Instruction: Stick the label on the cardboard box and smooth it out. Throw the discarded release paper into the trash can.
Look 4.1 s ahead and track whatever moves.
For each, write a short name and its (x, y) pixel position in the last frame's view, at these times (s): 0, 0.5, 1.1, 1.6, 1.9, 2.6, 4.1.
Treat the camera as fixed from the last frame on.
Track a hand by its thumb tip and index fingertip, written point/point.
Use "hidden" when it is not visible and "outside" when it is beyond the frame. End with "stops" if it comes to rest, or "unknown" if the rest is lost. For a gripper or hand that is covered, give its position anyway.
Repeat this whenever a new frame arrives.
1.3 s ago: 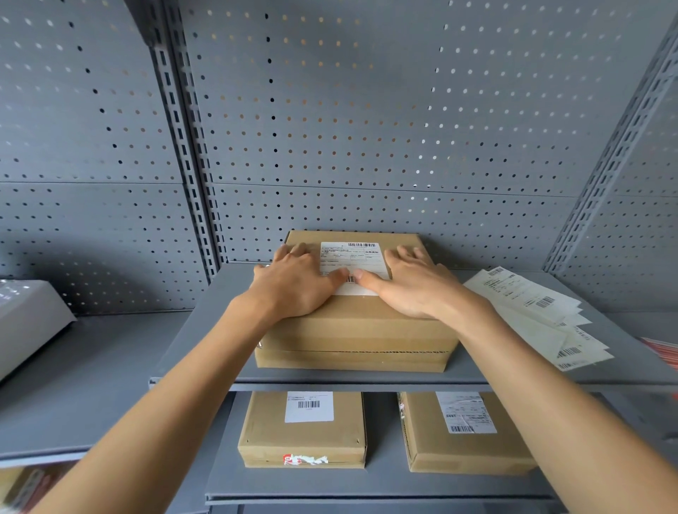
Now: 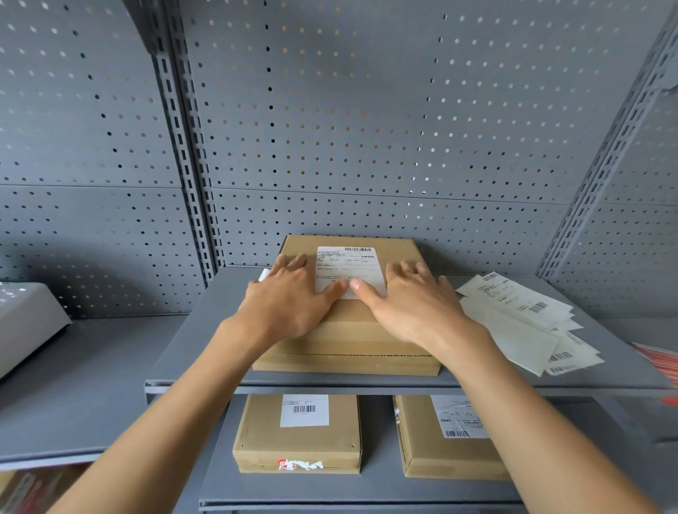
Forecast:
left hand: (347, 276)/(327, 262) (324, 278)/(316, 282) (311, 277)/(309, 281) (301, 277)/(311, 270) (322, 245)/(324, 236) (334, 255)/(325, 264) (222, 278)/(224, 280)
right hand: (355, 279)/(392, 268) (377, 280)/(393, 267) (395, 280)/(395, 259) (404, 282)/(397, 262) (382, 260)/(380, 239) (368, 253)/(371, 241) (262, 258)/(261, 228)

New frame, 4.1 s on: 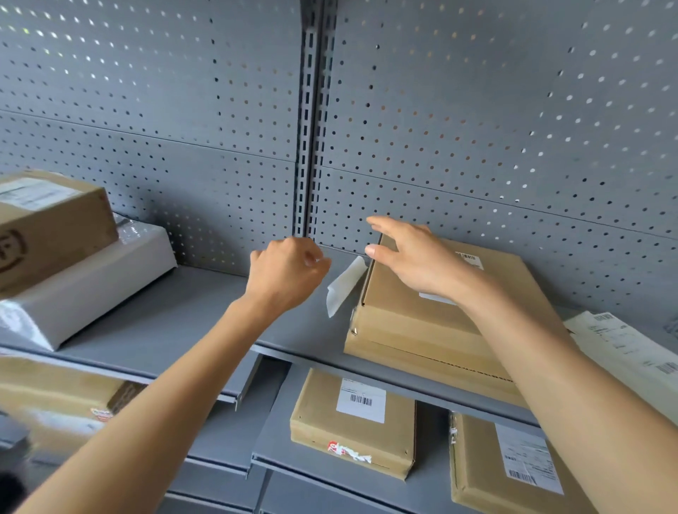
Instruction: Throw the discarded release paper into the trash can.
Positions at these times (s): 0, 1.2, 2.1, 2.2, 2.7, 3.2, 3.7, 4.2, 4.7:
white release paper: (344, 285) (345, 202) (332, 209) (290, 211) outside outside outside outside outside
left hand: (324, 257)/(323, 259) (310, 210)/(319, 203) (293, 205)/(305, 193) (254, 208)/(267, 196) outside outside outside outside outside
right hand: (368, 245)/(369, 215) (381, 213)/(380, 167) (367, 195)/(358, 182) (329, 197)/(321, 184) outside outside outside outside outside

